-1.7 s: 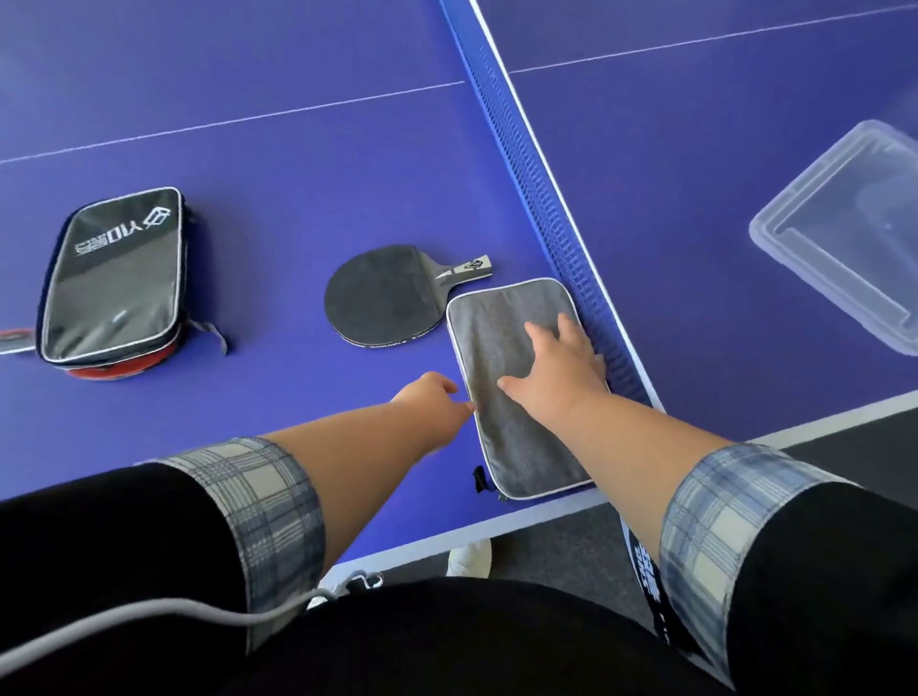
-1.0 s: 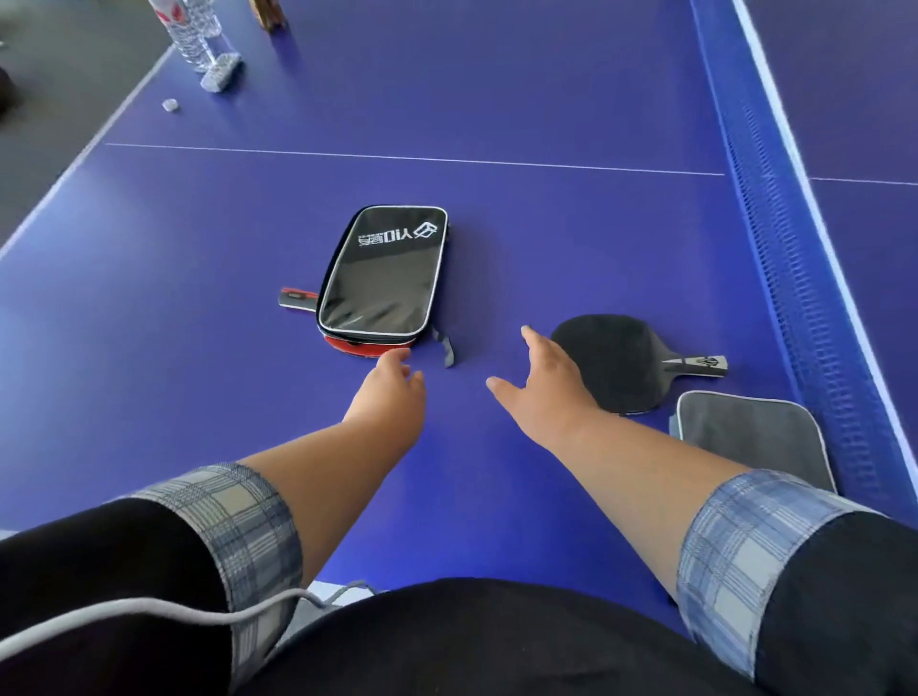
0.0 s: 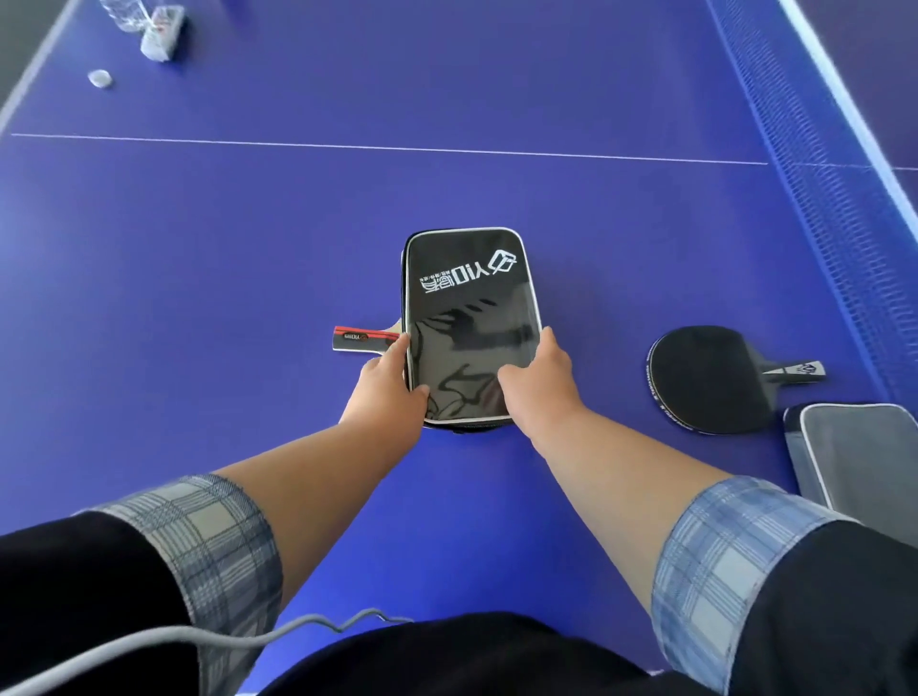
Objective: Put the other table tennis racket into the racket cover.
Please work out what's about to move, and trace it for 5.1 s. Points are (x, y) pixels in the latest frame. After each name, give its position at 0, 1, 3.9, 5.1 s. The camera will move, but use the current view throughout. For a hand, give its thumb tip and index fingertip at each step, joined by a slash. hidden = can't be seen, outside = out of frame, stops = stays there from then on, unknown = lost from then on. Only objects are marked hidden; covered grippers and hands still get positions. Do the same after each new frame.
black racket cover with clear window: (470, 327) (575, 519) (659, 487) (659, 487)
black table tennis racket: (720, 379) (720, 379) (715, 315) (599, 503)
left hand: (418, 385)/(417, 330) (541, 601)/(521, 545) (674, 323)/(654, 302) (551, 508)/(548, 517)
right hand: (513, 371)/(540, 329) (630, 591)/(664, 514) (759, 330)/(764, 314) (634, 479)/(633, 459)

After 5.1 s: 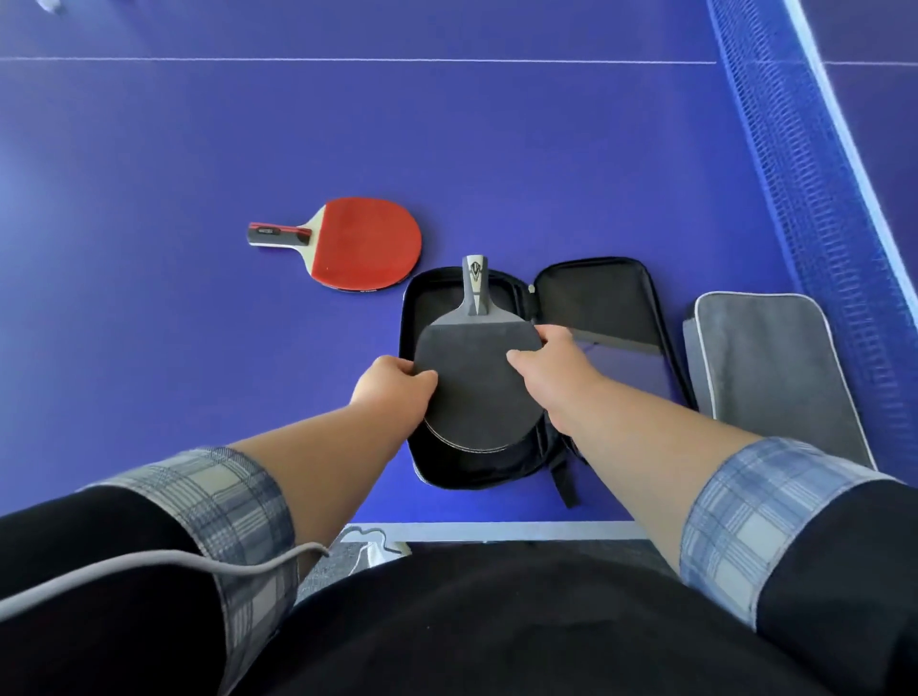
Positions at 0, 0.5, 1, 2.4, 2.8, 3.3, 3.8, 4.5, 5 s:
black racket cover with clear window: (552, 366) (552, 366) (552, 366) (552, 366) (552, 366) (552, 366) (552, 366) (526, 371) (536, 378)
black table tennis racket: (478, 373) (467, 386) (464, 297) stops
red table tennis racket: (353, 243) (353, 243) (353, 243) (460, 344) (474, 379) (476, 389) (460, 390) stops
left hand: (428, 374)/(430, 386) (424, 387)/(404, 376) (372, 317)/(343, 304) (402, 345)/(418, 316) (427, 365)/(429, 335) (431, 365)/(425, 345) (470, 360)/(464, 314) (582, 486)/(586, 441) (633, 367)/(621, 373)
right hand: (512, 352)/(519, 338) (501, 377)/(525, 346) (451, 270)/(468, 243) (508, 352)/(530, 335) (515, 393)/(532, 390) (513, 395)/(539, 383) (608, 383)/(635, 367) (650, 444)/(675, 425) (649, 383)/(617, 371)

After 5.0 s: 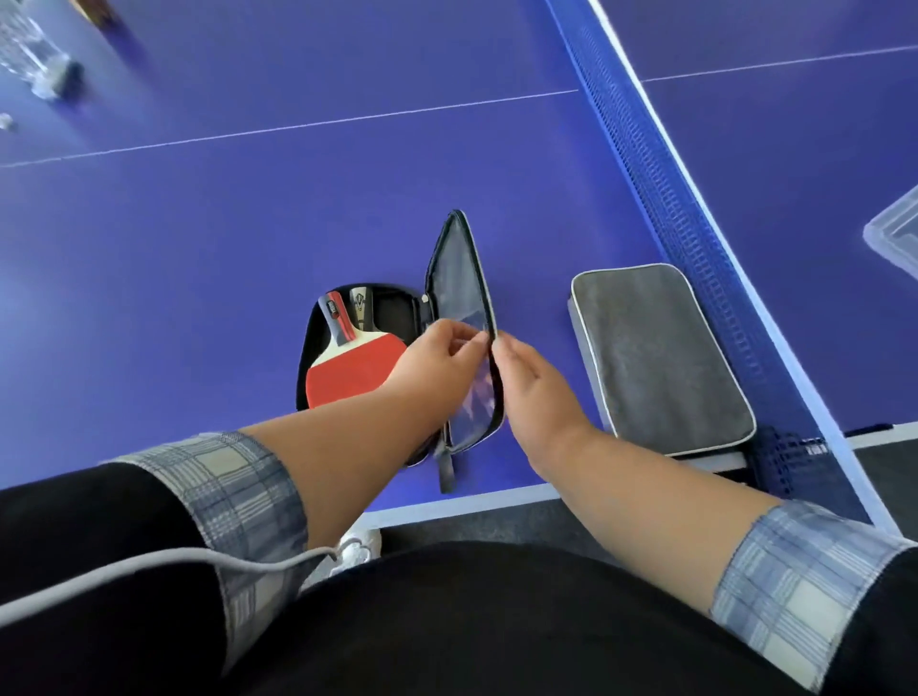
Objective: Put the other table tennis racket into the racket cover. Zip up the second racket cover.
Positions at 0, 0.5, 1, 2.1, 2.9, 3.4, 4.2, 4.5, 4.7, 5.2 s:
black racket cover with clear window: (416, 359) (357, 365) (358, 379) (367, 376) (367, 376) (367, 376) (367, 376) (367, 376) (364, 379) (359, 374)
left hand: (485, 333)/(482, 341) (324, 351)/(320, 332) (297, 406)/(294, 350) (392, 367)/(407, 337) (387, 362)/(406, 337) (388, 366)/(406, 338) (332, 321)/(323, 305) (304, 296)/(334, 270) (312, 294)/(340, 296) (287, 331)/(298, 341)
right hand: (493, 341)/(465, 335) (374, 399)/(360, 359) (362, 449)/(359, 389) (427, 304)/(421, 304) (423, 310)/(421, 310) (386, 264)/(394, 269) (364, 323)/(366, 295) (315, 357)/(342, 312) (315, 357)/(342, 313) (328, 352)/(342, 310)

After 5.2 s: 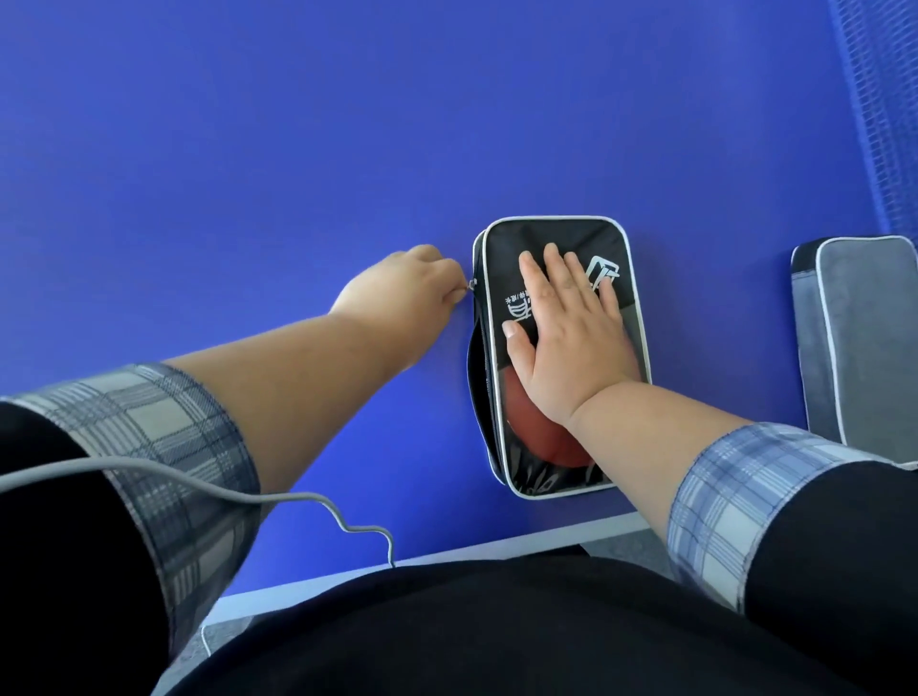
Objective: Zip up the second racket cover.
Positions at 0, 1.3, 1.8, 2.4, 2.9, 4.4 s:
black racket cover with clear window: (559, 356) (542, 368) (524, 333) (528, 337) (529, 339) (908, 398)
red table tennis racket: (538, 416) (489, 384) (472, 345) (463, 355) (496, 338) (863, 336)
left hand: (451, 280)/(454, 292) (432, 333)/(429, 336) (366, 344)/(368, 352) (474, 468)/(467, 473) (432, 423)/(420, 438) (836, 314)/(848, 260)
right hand: (514, 320)/(532, 257) (477, 408)/(451, 340) (450, 341)/(441, 267) (447, 336)/(440, 262) (584, 294)/(609, 239) outside/(917, 470)

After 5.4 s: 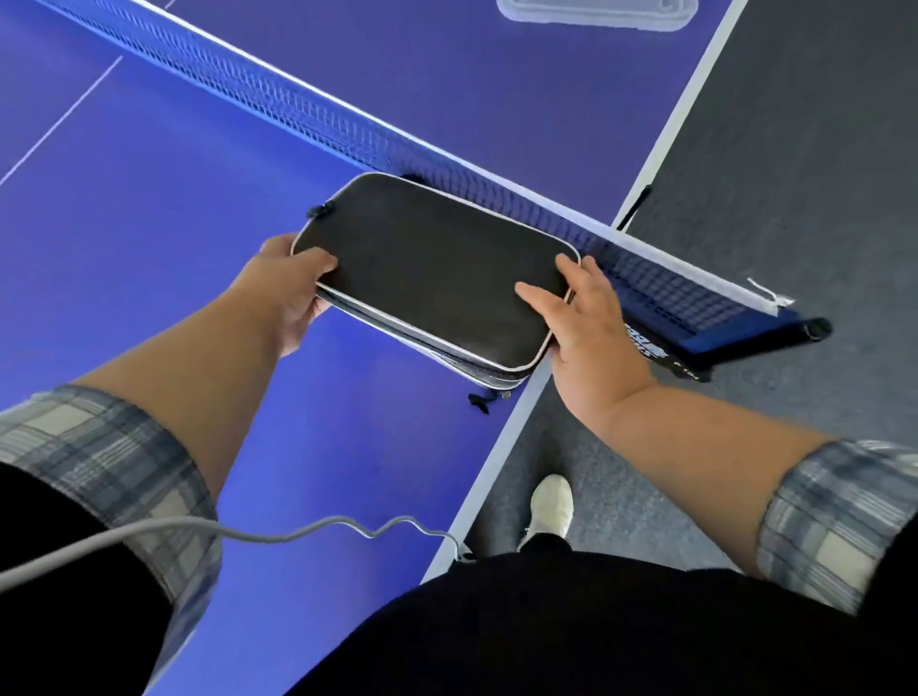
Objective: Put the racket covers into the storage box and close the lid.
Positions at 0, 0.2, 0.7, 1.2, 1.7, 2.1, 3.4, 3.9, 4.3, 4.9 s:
black racket cover with clear window: (438, 273) (437, 278) (451, 288) (474, 249) outside outside outside outside outside outside
gray racket cover: (430, 352) (430, 352) (429, 364) (454, 397) outside outside outside outside outside outside
left hand: (329, 260)/(320, 246) (320, 262)/(318, 261) (375, 235)/(371, 258) (300, 164)/(342, 201) outside outside outside outside outside outside
right hand: (569, 345)/(526, 291) (557, 359)/(521, 304) (533, 301)/(526, 317) (654, 248)/(614, 265) outside outside outside outside outside outside

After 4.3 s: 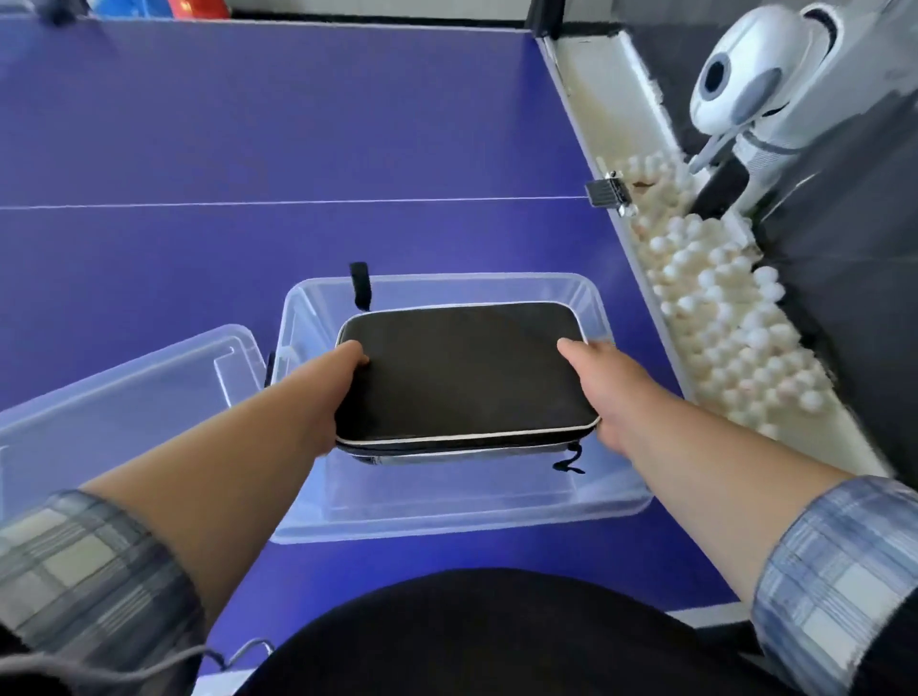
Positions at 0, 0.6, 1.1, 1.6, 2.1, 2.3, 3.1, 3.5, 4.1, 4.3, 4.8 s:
black racket cover with clear window: (465, 373) (460, 410) (457, 421) stops
clear plastic box lid: (122, 431) (122, 431) (122, 431) (138, 467) (147, 468) (117, 463) (87, 255) (271, 294) (321, 275) (327, 197) (410, 170)
left hand: (371, 362)/(376, 373) (375, 413)/(379, 417) (282, 367)/(289, 323) (119, 606)/(144, 565) (62, 616)/(95, 591) (23, 642)/(39, 610) (37, 393)/(100, 357) (405, 423)/(486, 356) (526, 344)/(653, 307) (544, 256)/(705, 202) (696, 73)/outside
right hand: (558, 342)/(545, 354) (532, 378)/(535, 383) (428, 303)/(449, 261) (177, 496)/(223, 449) (268, 461)/(281, 472) (254, 443)/(239, 457) (327, 360)/(301, 345) (485, 368)/(456, 342) (563, 334)/(587, 264) (565, 312)/(560, 304) (630, 317)/(607, 319)

